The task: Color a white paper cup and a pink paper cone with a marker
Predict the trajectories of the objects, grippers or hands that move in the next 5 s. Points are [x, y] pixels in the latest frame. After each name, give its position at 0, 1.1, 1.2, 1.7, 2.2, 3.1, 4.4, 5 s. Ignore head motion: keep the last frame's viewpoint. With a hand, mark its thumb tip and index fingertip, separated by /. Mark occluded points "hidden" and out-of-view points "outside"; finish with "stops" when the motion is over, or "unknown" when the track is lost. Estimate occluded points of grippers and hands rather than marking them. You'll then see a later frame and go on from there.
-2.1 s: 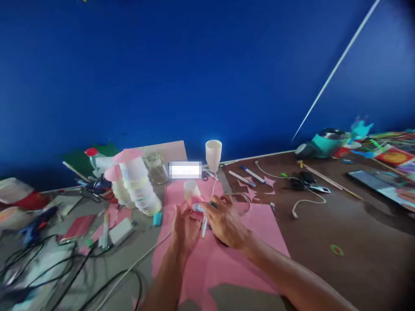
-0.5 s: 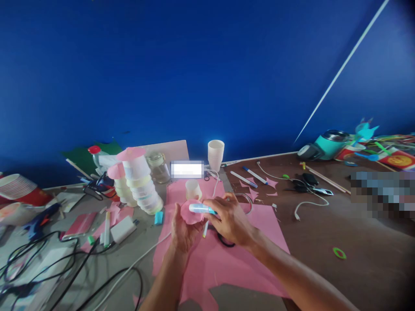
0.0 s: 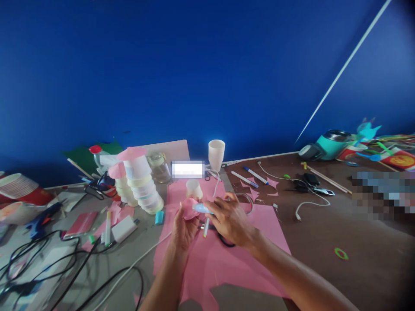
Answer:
clear blue glue tube: [203, 209] [207, 209] [206, 211] [207, 208] [204, 208] [212, 197] [235, 181] [234, 182]
right hand: [207, 212]/[203, 206] [210, 209]/[208, 207] [210, 212]/[208, 210] [209, 210]/[207, 207] [206, 210]/[205, 206] [215, 199]/[214, 194] [230, 185]/[229, 181] [233, 189]/[236, 177]

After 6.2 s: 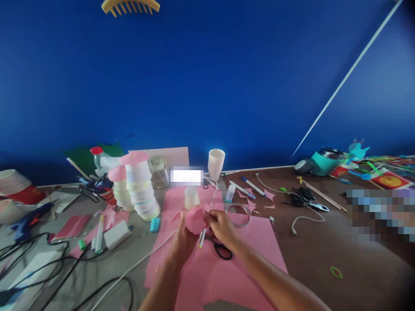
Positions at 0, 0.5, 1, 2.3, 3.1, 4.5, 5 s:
pink paper cone: [196, 219] [200, 216] [200, 218] [190, 198] hidden [187, 198] [189, 198]
small white paper cup: [191, 197] [191, 197] [191, 197] [187, 207] [186, 206] [189, 207] [191, 207]
left hand: [186, 209]/[200, 208] [193, 209]/[203, 210] [193, 210]/[200, 213] [191, 212]/[190, 209] [191, 213]/[192, 211] [186, 212]/[185, 204] [186, 211]/[181, 203]
right hand: [204, 214]/[210, 225] [208, 206]/[206, 208] [207, 213]/[206, 215] [191, 198]/[189, 199] unknown

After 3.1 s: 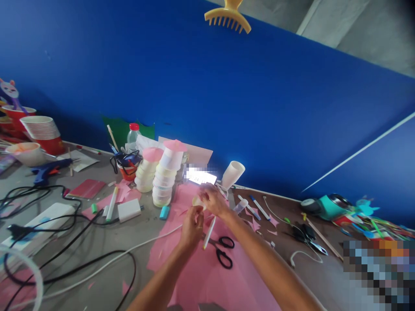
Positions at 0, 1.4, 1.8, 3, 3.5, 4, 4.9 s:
pink paper cone: hidden [202, 197] [202, 198] hidden [205, 204] [209, 210] [214, 211]
small white paper cup: [198, 204] [200, 206] [201, 207] hidden [207, 218] [210, 223] [213, 223]
white marker with yellow end: [209, 232] [209, 232] [209, 232] [209, 232] [212, 236] [262, 224] [239, 238]
left hand: [205, 212]/[205, 210] [199, 210]/[198, 202] [199, 209]/[194, 200] unknown

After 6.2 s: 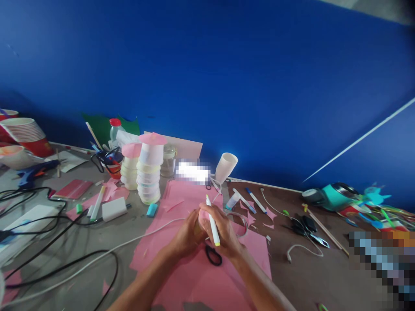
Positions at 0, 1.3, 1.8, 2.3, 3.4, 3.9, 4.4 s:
white marker with yellow end: [213, 221] [218, 220] [214, 221] [213, 226] [229, 220] [217, 218] [241, 220]
left hand: [211, 229]/[209, 217] [208, 230]/[192, 199] [208, 231]/[194, 198] [209, 232]/[196, 200] [209, 227]/[194, 197] [209, 227]/[199, 199] unknown
right hand: [205, 220]/[199, 206] [206, 222]/[203, 207] [204, 224]/[200, 209] [206, 225]/[196, 216] [214, 215]/[214, 200] [206, 220]/[204, 203] [243, 218]/[223, 202]

